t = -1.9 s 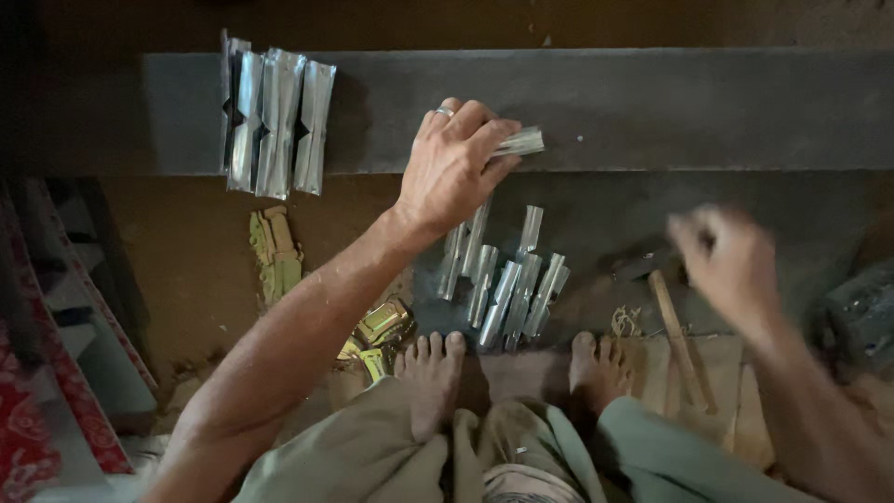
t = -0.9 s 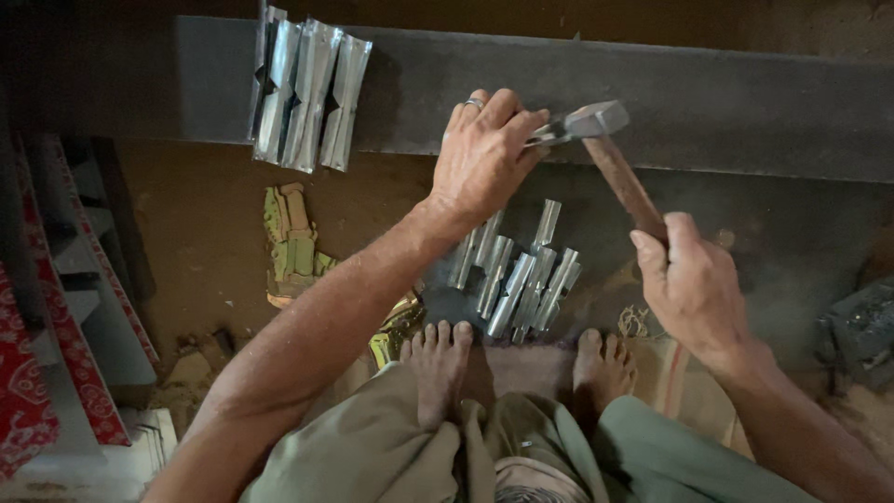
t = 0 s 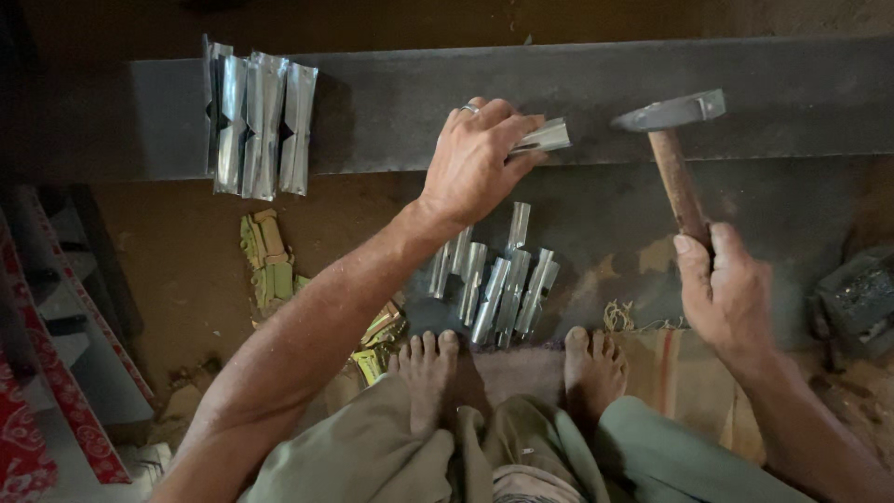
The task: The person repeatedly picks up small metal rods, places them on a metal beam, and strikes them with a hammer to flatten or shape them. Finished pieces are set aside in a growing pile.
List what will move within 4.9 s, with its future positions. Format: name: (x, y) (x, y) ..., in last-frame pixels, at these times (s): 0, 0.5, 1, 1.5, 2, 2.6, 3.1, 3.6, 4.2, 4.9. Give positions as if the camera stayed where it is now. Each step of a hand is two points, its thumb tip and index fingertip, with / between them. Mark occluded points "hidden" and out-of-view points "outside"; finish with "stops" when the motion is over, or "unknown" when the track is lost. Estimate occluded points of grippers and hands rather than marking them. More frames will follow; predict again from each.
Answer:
wooden-handled hammer: (675, 179) (602, 179) (630, 185) (637, 216) (652, 193) (628, 313) (628, 313) (628, 313) (628, 313) (664, 289)
notched silver metal piece: (527, 140) (514, 143) (521, 148) (529, 145) (517, 149) (302, 152) (148, 121) (195, 138) stops
notched silver metal piece: (441, 263) (441, 263) (441, 263) (441, 263) (441, 263) (441, 263) (441, 263) (435, 283) (444, 215) (474, 150)
left hand: (539, 162)/(538, 121) (522, 162)/(524, 120) (523, 170)/(529, 130) (533, 166)/(536, 129) (525, 162)/(521, 124) (275, 121)/(273, 84) (161, 115)/(99, 78) (451, 260)/(434, 246) (447, 227)/(438, 231) (482, 170)/(481, 135)
right hand: (683, 243)/(693, 238) (631, 243)/(647, 239) (643, 244)/(661, 244) (669, 253)/(641, 283) (646, 251)/(650, 266) (601, 319)/(604, 334) (636, 295)/(634, 295) (637, 290)/(630, 282) (586, 162)/(592, 157) (667, 326)/(677, 330)

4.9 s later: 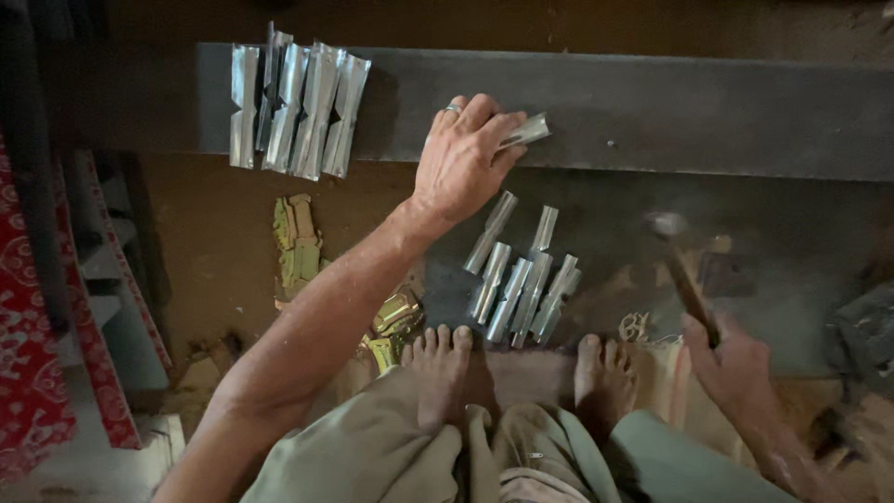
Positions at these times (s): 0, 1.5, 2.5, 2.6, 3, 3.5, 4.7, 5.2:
wooden-handled hammer: (687, 284) (732, 196) (691, 210) (698, 205) (687, 199) (704, 226) (665, 286) (665, 286)
notched silver metal piece: (508, 137) (584, 139) (592, 154) (593, 156) (587, 155) (591, 159) (519, 166) (496, 135)
left hand: (518, 152)/(520, 117) (589, 158)/(598, 118) (597, 171)/(609, 134) (593, 172)/(605, 135) (590, 171)/(602, 135) (590, 176)/(601, 139) (517, 159)/(520, 160) (507, 160)/(501, 106)
right hand: (688, 324)/(697, 330) (729, 263)/(740, 264) (703, 272)/(719, 270) (706, 273)/(717, 271) (698, 271)/(707, 273) (706, 277)/(677, 299) (708, 269)/(699, 257) (644, 216)/(635, 205)

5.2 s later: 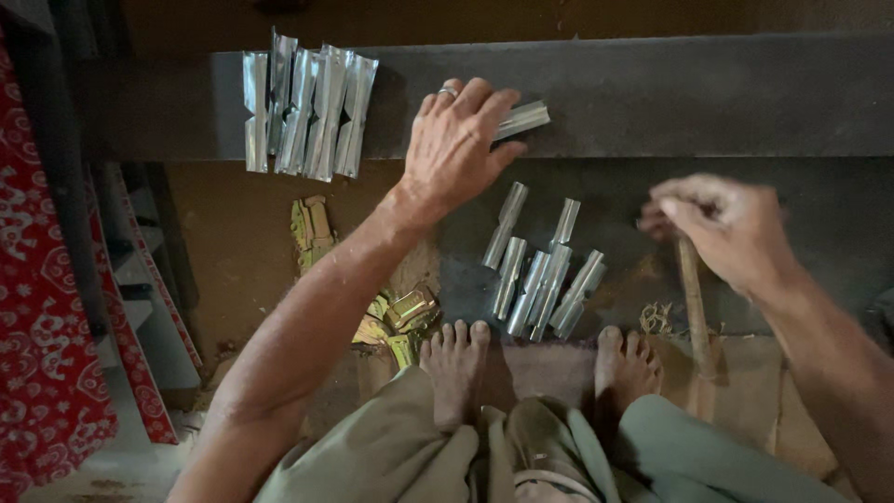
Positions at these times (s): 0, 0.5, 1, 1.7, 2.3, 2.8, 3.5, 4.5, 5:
wooden-handled hammer: (691, 279) (691, 279) (708, 255) (633, 145) (690, 137) (737, 168) (738, 176) (719, 162) (708, 168)
notched silver metal piece: (506, 124) (513, 126) (518, 122) (519, 124) (522, 117) (586, 117) (579, 103) (580, 125) (581, 128)
left hand: (518, 149)/(511, 94) (521, 144)/(518, 106) (528, 139)/(527, 107) (529, 139)/(526, 106) (532, 136)/(529, 99) (584, 137)/(588, 101) (591, 124)/(582, 83) (584, 146)/(592, 105) (586, 150)/(592, 110)
right hand: (667, 203)/(657, 191) (627, 126)/(635, 112) (718, 322)/(734, 319) (664, 214)/(676, 216) (701, 215)/(714, 217) (731, 243)/(750, 242) (737, 245)/(757, 230) (726, 241)/(744, 230) (715, 240)/(728, 241)

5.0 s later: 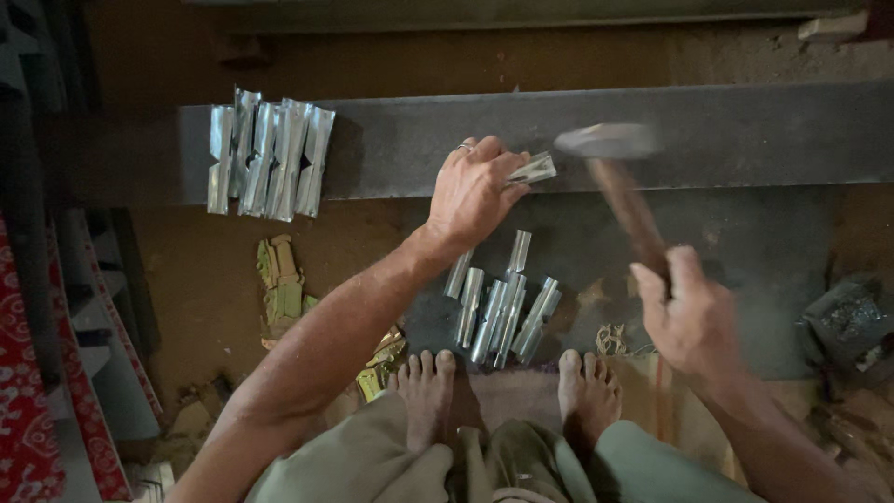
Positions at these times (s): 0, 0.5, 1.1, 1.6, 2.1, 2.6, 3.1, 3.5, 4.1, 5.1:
wooden-handled hammer: (627, 205) (604, 201) (642, 199) (658, 202) (663, 237) (660, 293) stops
notched silver metal piece: (518, 172) (516, 174) (522, 173) (522, 170) (516, 172) (261, 141) (255, 175) stops
notched silver metal piece: (460, 270) (460, 270) (460, 270) (460, 270) (460, 270) (460, 270) (473, 256) (482, 264) (479, 159) (472, 167)
left hand: (525, 191)/(526, 157) (520, 193)/(523, 156) (524, 191)/(526, 159) (525, 188)/(524, 158) (519, 190)/(520, 145) (292, 133)/(250, 91) (482, 244)/(461, 236) (497, 252)/(484, 250) (483, 178)/(488, 141) (484, 184)/(482, 153)
right hand: (639, 268)/(653, 268) (634, 273)/(650, 271) (644, 263)/(671, 260) (683, 265)/(676, 273) (662, 287)/(651, 312) (561, 388)/(572, 351) (572, 381)/(577, 359) (576, 378)/(581, 358) (627, 196)/(620, 192) (647, 262)/(679, 270)

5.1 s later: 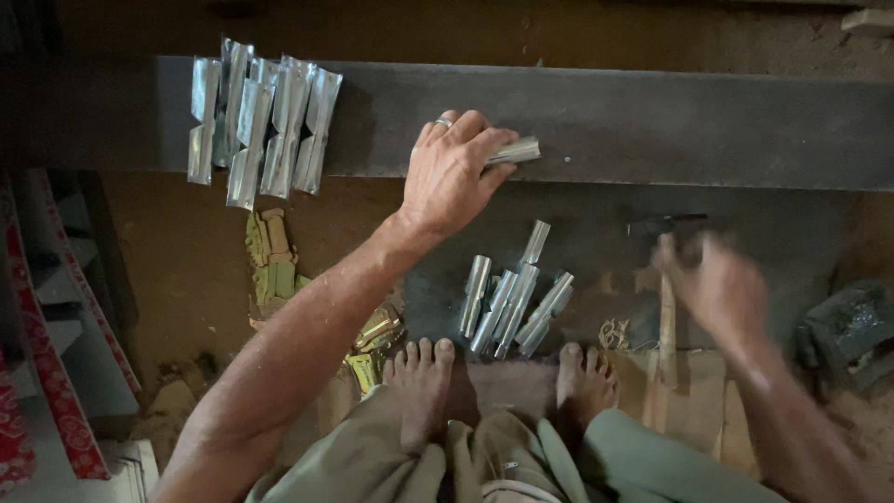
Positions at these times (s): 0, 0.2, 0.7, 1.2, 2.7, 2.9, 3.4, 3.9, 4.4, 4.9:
wooden-handled hammer: (666, 286) (669, 280) (686, 280) (595, 195) (652, 210) (654, 208) (633, 210) (794, 256) (657, 289) (657, 319)
notched silver metal piece: (500, 154) (501, 154) (497, 158) (499, 159) (539, 167) (538, 166) (542, 170) (544, 167) (484, 146) (459, 140)
left hand: (508, 172)/(510, 139) (509, 172)/(510, 139) (509, 175)/(508, 141) (507, 178)/(508, 140) (542, 185)/(550, 149) (542, 186)/(548, 149) (544, 185)/(551, 151) (544, 187)/(549, 152) (486, 137)/(481, 77) (447, 141)/(447, 134)
right hand: (662, 260)/(693, 270) (659, 312)/(679, 312) (685, 323)/(702, 325) (614, 252)/(631, 258) (657, 265)/(672, 271) (656, 264)/(670, 269) (651, 269)/(670, 272) (738, 283)/(715, 283) (660, 325)/(655, 352) (669, 260)/(662, 253)

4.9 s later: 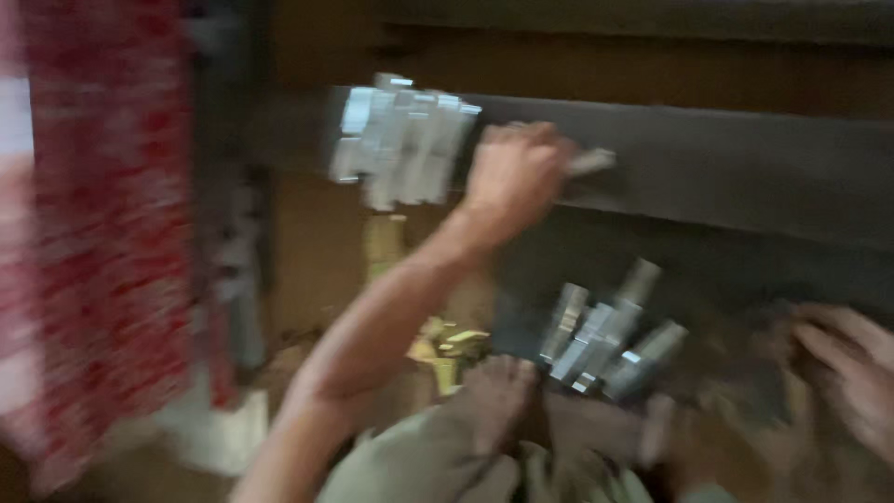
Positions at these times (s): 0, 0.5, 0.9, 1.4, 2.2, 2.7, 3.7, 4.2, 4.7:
wooden-handled hammer: (799, 391) (799, 391) (799, 391) (795, 366) (658, 227) (768, 232) (758, 245) (788, 253) (722, 249)
notched silver metal piece: (570, 166) (571, 172) (568, 179) (575, 183) (577, 187) (589, 182) (630, 199) stops
left hand: (557, 166)/(559, 161) (571, 190)/(574, 153) (573, 193)/(577, 163) (586, 202)/(588, 172) (586, 203)/(585, 170) (600, 201)/(597, 168) (635, 219)/(642, 182) stops
right hand: (803, 323)/(794, 315) (743, 259)/(735, 269) (664, 191)/(672, 180) (783, 416)/(831, 442) (695, 287)/(713, 286) (771, 300)/(790, 301) (768, 314)/(786, 317) (764, 312)/(782, 311) (740, 321)/(762, 317)

